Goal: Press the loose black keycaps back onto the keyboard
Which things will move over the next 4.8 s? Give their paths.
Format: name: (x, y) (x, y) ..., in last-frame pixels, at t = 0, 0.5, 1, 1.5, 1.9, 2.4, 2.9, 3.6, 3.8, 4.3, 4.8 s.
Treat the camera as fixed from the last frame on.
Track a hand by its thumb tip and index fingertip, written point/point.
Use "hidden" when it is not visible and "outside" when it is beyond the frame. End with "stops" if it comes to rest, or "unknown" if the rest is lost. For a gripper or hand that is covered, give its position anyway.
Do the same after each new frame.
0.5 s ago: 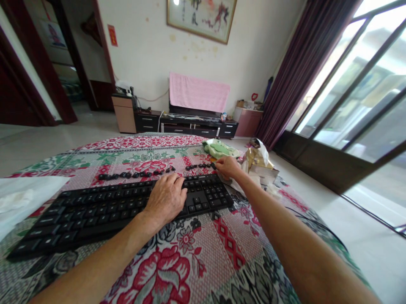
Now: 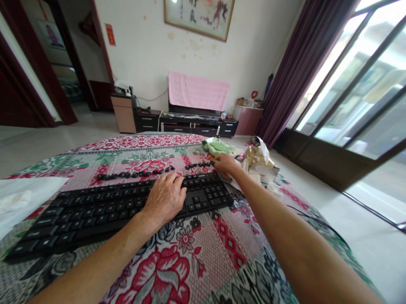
black keycap: (213, 164) (213, 164) (212, 163) (213, 165) (222, 174) (221, 182) (221, 182) (222, 182) (222, 182) (222, 184) hidden
right hand: (218, 165)/(215, 161) (217, 167)/(211, 163) (215, 166)/(212, 164) (216, 165)/(217, 163) (228, 181)/(219, 176) (228, 188)/(219, 182) (228, 189)/(218, 184) (225, 182)/(221, 183) (225, 183)/(222, 184) (224, 185)/(223, 187) (220, 169)/(217, 169)

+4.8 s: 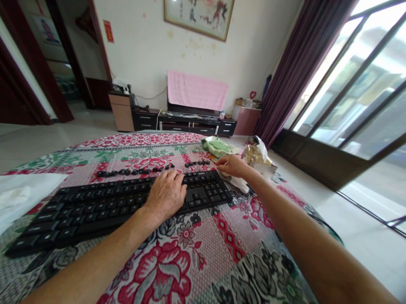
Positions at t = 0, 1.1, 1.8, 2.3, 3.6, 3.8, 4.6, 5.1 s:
black keycap: (207, 162) (214, 170) (214, 177) hidden hidden hidden hidden hidden
left hand: (187, 185)/(186, 178) (187, 185)/(186, 178) (186, 185)/(186, 178) (186, 185)/(186, 178) (183, 189)/(183, 181) (174, 198)/(174, 187) (174, 221)/(170, 199) (173, 218)/(170, 198)
right hand: (220, 167)/(216, 167) (222, 177)/(215, 175) (221, 180)/(221, 186) (219, 181)/(219, 188) (224, 176)/(218, 177) (231, 179)/(225, 177) (231, 185)/(225, 183) (230, 186)/(225, 183)

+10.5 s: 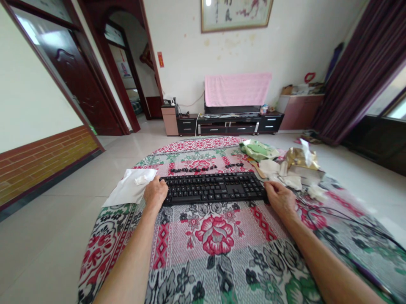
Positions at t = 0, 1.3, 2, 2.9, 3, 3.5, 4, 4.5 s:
left hand: (162, 180)/(160, 178) (160, 183)/(162, 179) (175, 181)/(174, 175) (171, 180)/(171, 177) (174, 179)/(175, 176) (194, 184)/(193, 177) stops
right hand: (268, 184)/(265, 183) (267, 184)/(264, 182) (266, 184)/(263, 182) (265, 184)/(262, 181) (265, 184)/(263, 182) (264, 174)/(259, 172) (246, 164)/(241, 162) (247, 165)/(244, 167)

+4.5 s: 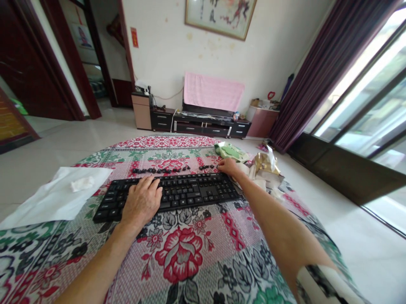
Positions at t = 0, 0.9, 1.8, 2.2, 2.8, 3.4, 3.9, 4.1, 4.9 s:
black keycap: (218, 167) (222, 176) (221, 178) (220, 178) (221, 180) (228, 175) (227, 176) (226, 176) (227, 179)
left hand: (161, 189)/(160, 180) (161, 190)/(160, 180) (161, 189)/(160, 180) (161, 189)/(160, 179) (162, 189)/(161, 180) (162, 190)/(160, 180) (161, 189)/(160, 180) (165, 190)/(168, 179) (192, 193)/(194, 187)
right hand: (220, 167)/(218, 168) (225, 178)/(221, 175) (224, 181)/(219, 181) (224, 181)/(219, 181) (224, 181)/(221, 183) (230, 175)/(228, 179) (230, 179)/(226, 180) (231, 179)/(225, 178) (233, 183)/(226, 181)

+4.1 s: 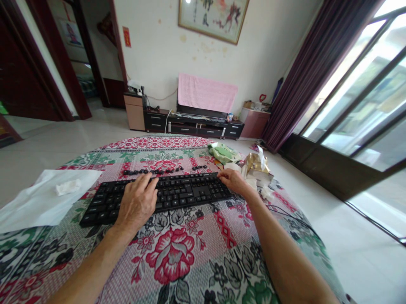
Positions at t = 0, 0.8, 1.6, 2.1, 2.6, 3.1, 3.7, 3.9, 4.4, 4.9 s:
left hand: (157, 191)/(160, 180) (184, 193)/(186, 187) stops
right hand: (223, 179)/(217, 178) (225, 182)/(218, 180) (218, 182)/(213, 184) (219, 183)/(212, 182) (218, 183)/(213, 181) (217, 182)/(212, 181) (216, 182)/(212, 182) (217, 183)/(212, 182) (217, 178)/(213, 179) (210, 167)/(203, 164)

